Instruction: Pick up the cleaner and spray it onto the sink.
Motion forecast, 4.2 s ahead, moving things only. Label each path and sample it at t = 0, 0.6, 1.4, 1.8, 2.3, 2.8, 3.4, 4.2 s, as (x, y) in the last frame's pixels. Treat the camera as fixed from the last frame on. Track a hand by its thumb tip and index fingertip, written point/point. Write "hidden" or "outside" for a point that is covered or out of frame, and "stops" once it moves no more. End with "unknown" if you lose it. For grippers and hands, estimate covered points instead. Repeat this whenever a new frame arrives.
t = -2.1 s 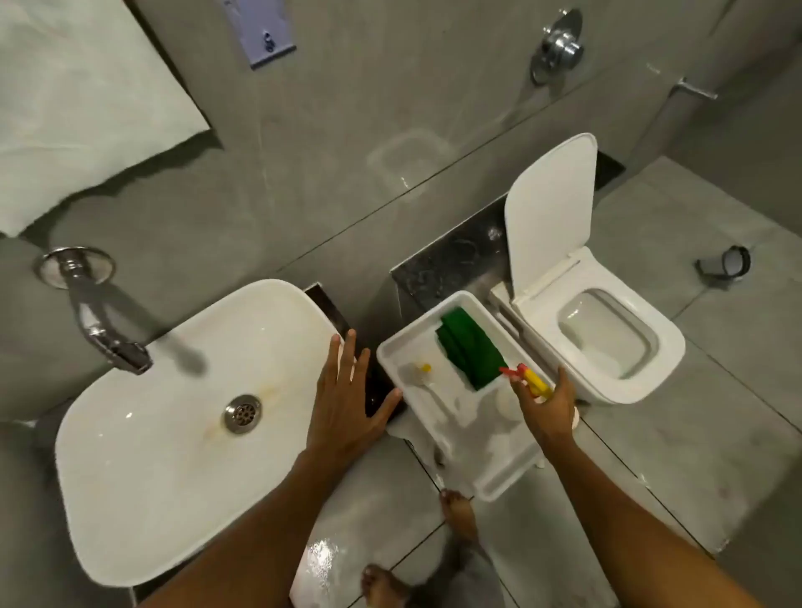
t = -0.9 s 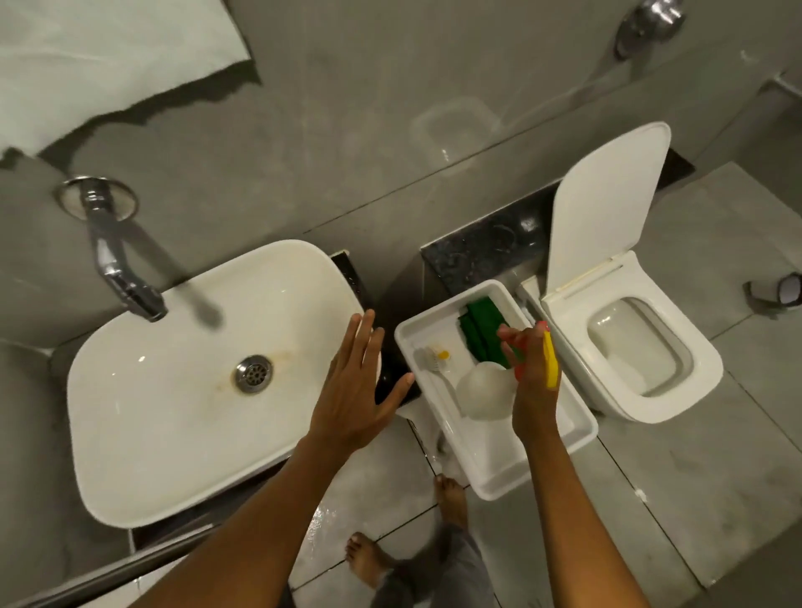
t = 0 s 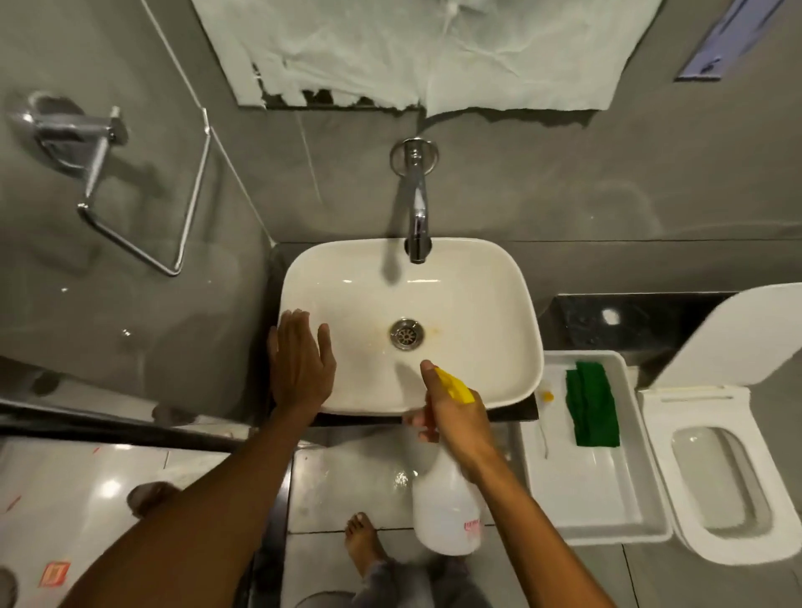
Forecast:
white spray bottle with yellow and red trigger: (447, 483) (416, 487) (472, 514) (456, 508) (406, 509) (443, 486) (611, 484) (648, 469)
left hand: (322, 328)/(306, 321) (311, 327)/(304, 322) (317, 328)/(308, 327) (319, 327)/(309, 326) (314, 326)/(308, 328) (329, 328)/(312, 324) (525, 356)/(504, 334) (578, 383)/(554, 344)
right hand: (425, 361)/(411, 382) (409, 365)/(397, 402) (497, 393)/(479, 404) (478, 395)/(462, 406) (399, 386)/(386, 408) (459, 379)/(440, 406) (639, 405)/(622, 404) (647, 445)/(652, 442)

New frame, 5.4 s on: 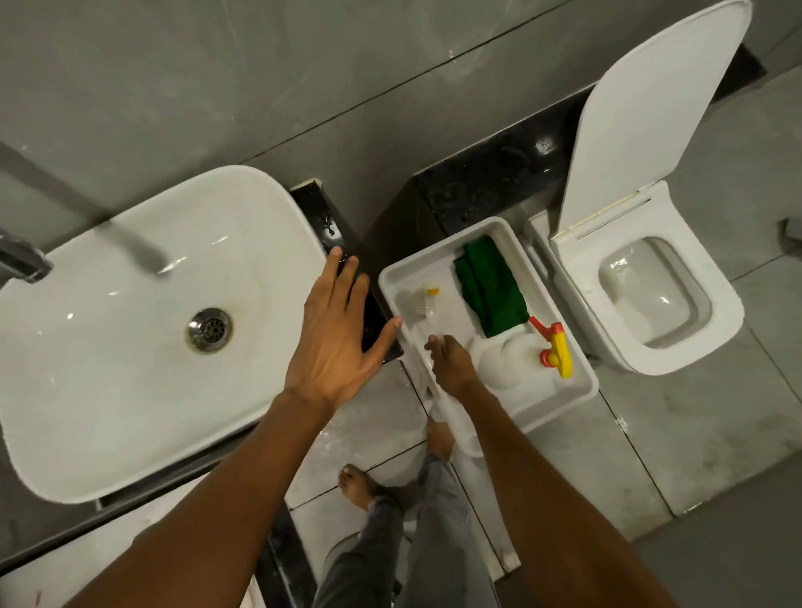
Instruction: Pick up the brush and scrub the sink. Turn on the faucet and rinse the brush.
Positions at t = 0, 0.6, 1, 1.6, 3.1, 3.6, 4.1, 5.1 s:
white scrub brush with yellow bristle patch: (432, 322) (332, 257) (241, 314) (236, 281) (265, 298) (203, 405) (175, 415) (202, 337)
left hand: (397, 310)/(360, 270) (165, 355)/(129, 326) (51, 400)/(8, 384) (27, 408)/(15, 389) (28, 418)/(38, 395) (22, 421)/(45, 398) (32, 425)/(56, 406) outside
right hand: (435, 337)/(431, 350) (350, 295)/(340, 306) (246, 322)/(276, 334) (237, 320)/(261, 315) (267, 333)/(296, 327) (219, 411)/(236, 422) (197, 420)/(209, 430) (205, 351)/(245, 360)

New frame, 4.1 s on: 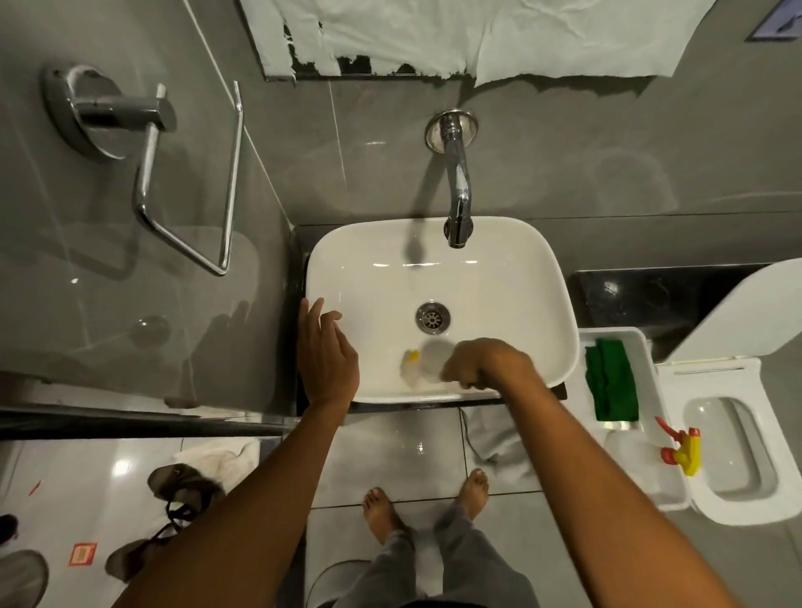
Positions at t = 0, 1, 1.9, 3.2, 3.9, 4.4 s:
white scrub brush with yellow bristle patch: (427, 369) (470, 323) (459, 299) (462, 302) (458, 307) (470, 298)
left hand: (327, 331)/(339, 325) (459, 234)/(432, 252) (468, 237)/(449, 240) (472, 238)/(457, 230) (471, 225)/(446, 225) (473, 222)/(443, 224)
right hand: (450, 378)/(463, 389) (488, 333)/(491, 352) (472, 320)/(470, 335) (487, 324)/(461, 334) (466, 336)/(470, 340) (477, 323)/(476, 332)

